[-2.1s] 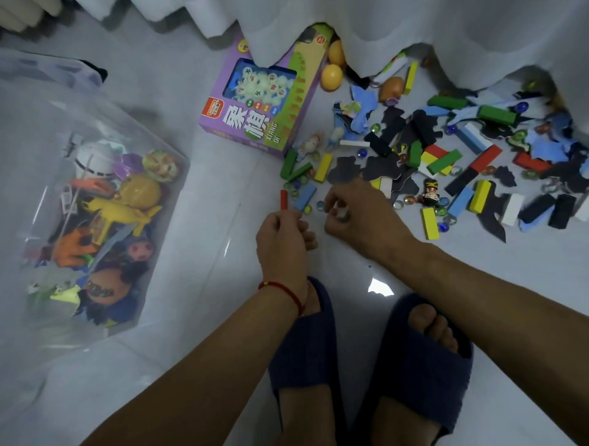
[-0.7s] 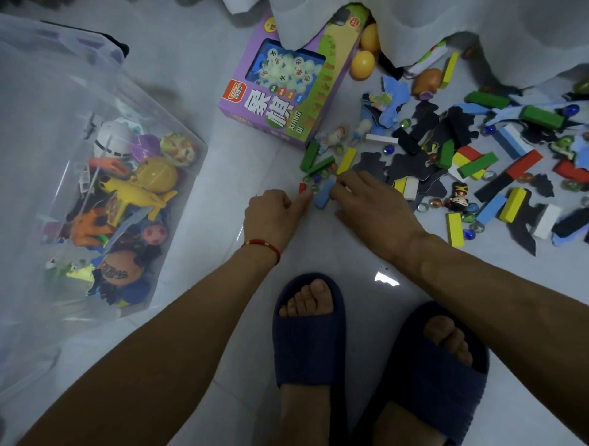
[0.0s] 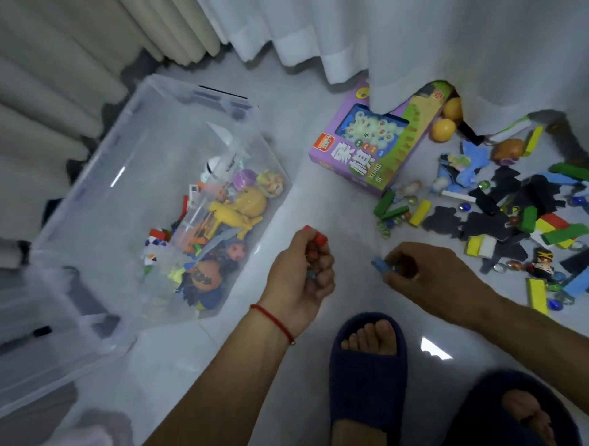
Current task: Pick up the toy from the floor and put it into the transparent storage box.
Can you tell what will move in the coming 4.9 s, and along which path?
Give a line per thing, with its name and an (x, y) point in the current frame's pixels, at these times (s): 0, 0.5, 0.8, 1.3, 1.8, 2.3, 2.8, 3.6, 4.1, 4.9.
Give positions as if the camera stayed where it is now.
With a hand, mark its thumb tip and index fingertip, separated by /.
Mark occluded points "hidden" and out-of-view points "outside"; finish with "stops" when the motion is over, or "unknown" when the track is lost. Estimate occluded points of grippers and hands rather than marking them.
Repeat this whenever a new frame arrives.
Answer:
light blue block: (380, 266) (171, 150) hidden hidden hidden hidden hidden hidden hidden hidden
yellow block: (537, 296) (537, 296) (537, 296) (537, 296) (535, 291) (479, 309) (465, 310) (463, 317) (459, 313) (201, 263)
light blue block: (578, 283) (578, 283) (578, 283) (578, 283) (578, 283) (578, 283) (565, 294) (545, 312) (472, 316) (221, 254)
small black and red figurine: (543, 264) (543, 264) (543, 264) (543, 264) (543, 264) (543, 264) (543, 264) (543, 264) (483, 255) (300, 228)
left hand: (322, 232)/(326, 250) (144, 153)/(153, 160) (217, 151)/(209, 143) (469, 296)/(478, 276) (458, 295)/(462, 284) (484, 299)/(527, 324) (469, 289)/(496, 312) (471, 297)/(499, 319) (474, 296)/(493, 317) (213, 232)/(241, 226)
right hand: (385, 273)/(388, 268) (199, 154)/(200, 166) (400, 225)/(384, 229) (549, 302)/(577, 281) (530, 298)/(554, 291) (479, 317)/(487, 313) (537, 284)/(557, 270) (529, 310)/(538, 307) (533, 280)/(532, 270) (317, 209)/(307, 230)

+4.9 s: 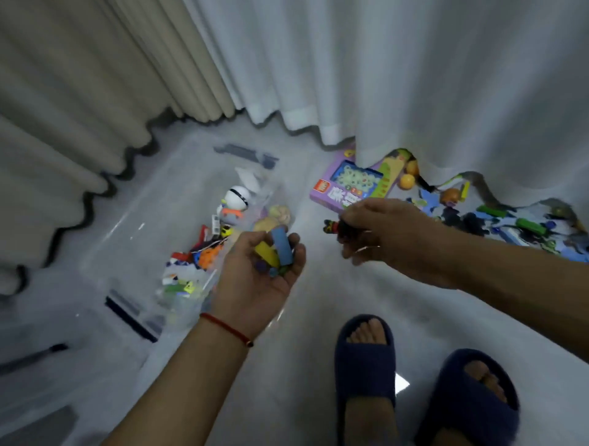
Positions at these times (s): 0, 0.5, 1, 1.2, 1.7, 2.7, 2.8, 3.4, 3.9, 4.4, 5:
green block: (365, 228) (365, 228) (365, 228) (365, 228) (365, 228) (365, 228) (365, 228) (365, 228) (367, 226) (347, 224) hidden
green block: (373, 235) (373, 235) (373, 235) (373, 235) (384, 240) (410, 252) (395, 244) (397, 246) (399, 247) (401, 227) (246, 176)
handful of glass marbles: (369, 246) (369, 246) (369, 246) (369, 246) (364, 249) (354, 256) (340, 258) (344, 248) hidden hidden hidden
left hand: (273, 233)/(289, 231) (185, 192)/(195, 202) (367, 256)/(361, 244) (378, 254)/(364, 237) (371, 243)/(366, 231) (355, 250)/(354, 247) (344, 252)/(346, 251) (344, 243)/(354, 243) (372, 233)/(353, 224) (344, 236)/(351, 250) (206, 182)/(214, 192)
right hand: (345, 215)/(338, 229) (363, 199)/(365, 208) (411, 267)/(404, 253) (388, 246)/(379, 227) (373, 236)/(369, 225) (401, 231)/(403, 250) (381, 237)/(389, 253) (398, 241)/(396, 252) (387, 244)/(395, 253) (396, 214)/(382, 219) (243, 143)/(237, 159)

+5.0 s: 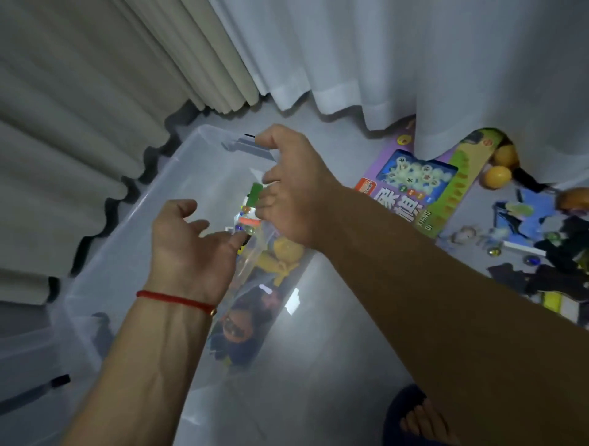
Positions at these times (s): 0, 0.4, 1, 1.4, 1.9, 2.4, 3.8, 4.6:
orange plastic egg: (506, 156) (506, 156) (506, 156) (506, 156) (506, 156) (506, 156) hidden outside
bunch of blue flat animal cutouts: (526, 213) (526, 213) (545, 217) (560, 220) (583, 224) (398, 200) hidden hidden
small pale rabbit figure: (462, 236) hidden hidden hidden (486, 256) hidden hidden hidden
left hand: (203, 202)/(221, 212) (395, 246)/(395, 221) (474, 237)/(482, 220) (463, 238)/(474, 224) (499, 234)/(505, 234) (374, 191)/(387, 193) (506, 183)/(513, 153) (582, 179)/(550, 158)
right hand: (249, 143)/(242, 168) (470, 260)/(462, 271) (511, 205)/(537, 188) (522, 213)/(532, 189) (585, 221)/(577, 221) (373, 221)/(392, 218) (525, 185)/(518, 161) outside

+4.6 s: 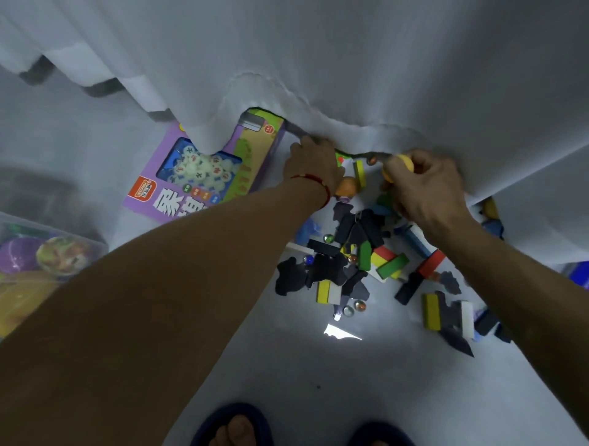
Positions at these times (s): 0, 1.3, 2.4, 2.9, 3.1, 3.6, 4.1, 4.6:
orange plastic egg: hidden (8, 392) outside stops
orange plastic egg: (399, 167) (239, 265) (21, 237) stops
green and white toy gun: (341, 160) (70, 349) outside hidden hidden hidden hidden hidden
bunch of black flat cutouts: (359, 228) (359, 228) (359, 228) (355, 227) (351, 226) (352, 227) (374, 237) (369, 224)
black and blue flat cutout: (291, 276) (291, 276) (291, 276) hidden hidden hidden hidden (220, 292)
left hand: (340, 164)/(319, 144) (56, 359)/(66, 335) (161, 345)/(154, 312) (300, 298)/(308, 242) (303, 276)/(310, 240) (299, 277)/(303, 250) (288, 264)/(301, 252) (246, 286)/(237, 279)
right hand: (387, 160)/(387, 174) (121, 372)/(120, 329) (324, 373)/(312, 377) (320, 307)/(339, 238) (320, 290)/(334, 236) (343, 270)/(349, 227) (378, 263)/(380, 221) (349, 277)/(369, 234)

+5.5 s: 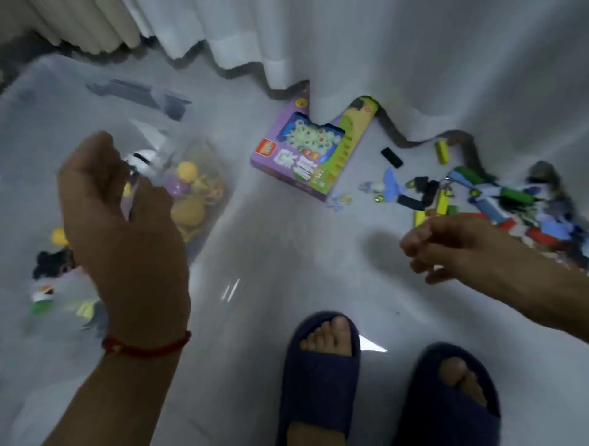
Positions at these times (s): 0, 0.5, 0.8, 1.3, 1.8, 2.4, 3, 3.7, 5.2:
flat shark cutouts with white block: (454, 248) (454, 248) (454, 248) (444, 251) (442, 275) (433, 289) (357, 274) (324, 261) hidden
small pale blue cartoon cutout: (339, 201) (339, 201) (339, 201) (339, 201) (339, 201) (339, 201) (339, 201) (347, 218) hidden
left hand: (178, 195)/(157, 176) (427, 282)/(429, 254) (434, 281)/(440, 275) (396, 266)/(409, 273) (397, 283)/(411, 291) (408, 277)/(419, 290) (355, 250)/(364, 257) (319, 234)/(328, 244) (240, 184)/(226, 158)
right hand: (421, 253)/(407, 255) (443, 266)/(455, 257) (467, 281)/(471, 277) (428, 255)/(449, 236) (454, 279)/(452, 263) (433, 285)/(440, 277) (367, 217)/(367, 209) (344, 221)/(355, 209) (330, 177)/(327, 177)

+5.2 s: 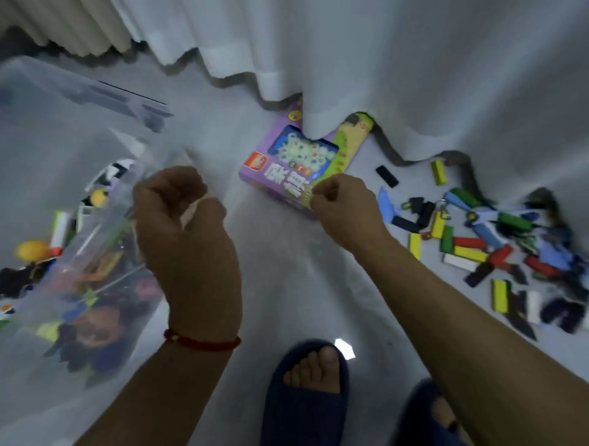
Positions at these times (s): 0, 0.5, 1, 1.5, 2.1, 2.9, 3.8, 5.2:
blue and black fin-shaped cutout: (386, 204) (386, 204) (386, 200) (356, 212) (336, 256) (219, 176) hidden hidden
small black and blue cutout: (416, 204) (416, 204) (416, 204) (416, 204) (421, 202) (314, 165) hidden hidden
left hand: (213, 209)/(197, 180) (326, 245)/(346, 245) (335, 247)/(355, 256) (337, 237)/(359, 245) (341, 238)/(352, 251) (214, 171)/(228, 158) (321, 229)/(319, 183) (485, 235)/(490, 205)
right hand: (316, 198)/(313, 197) (320, 255)/(321, 250) (390, 204)/(400, 194) (376, 219)/(370, 217) (418, 208)/(428, 193) (327, 145)/(330, 146) (393, 233)/(387, 233) (535, 221)/(536, 205)

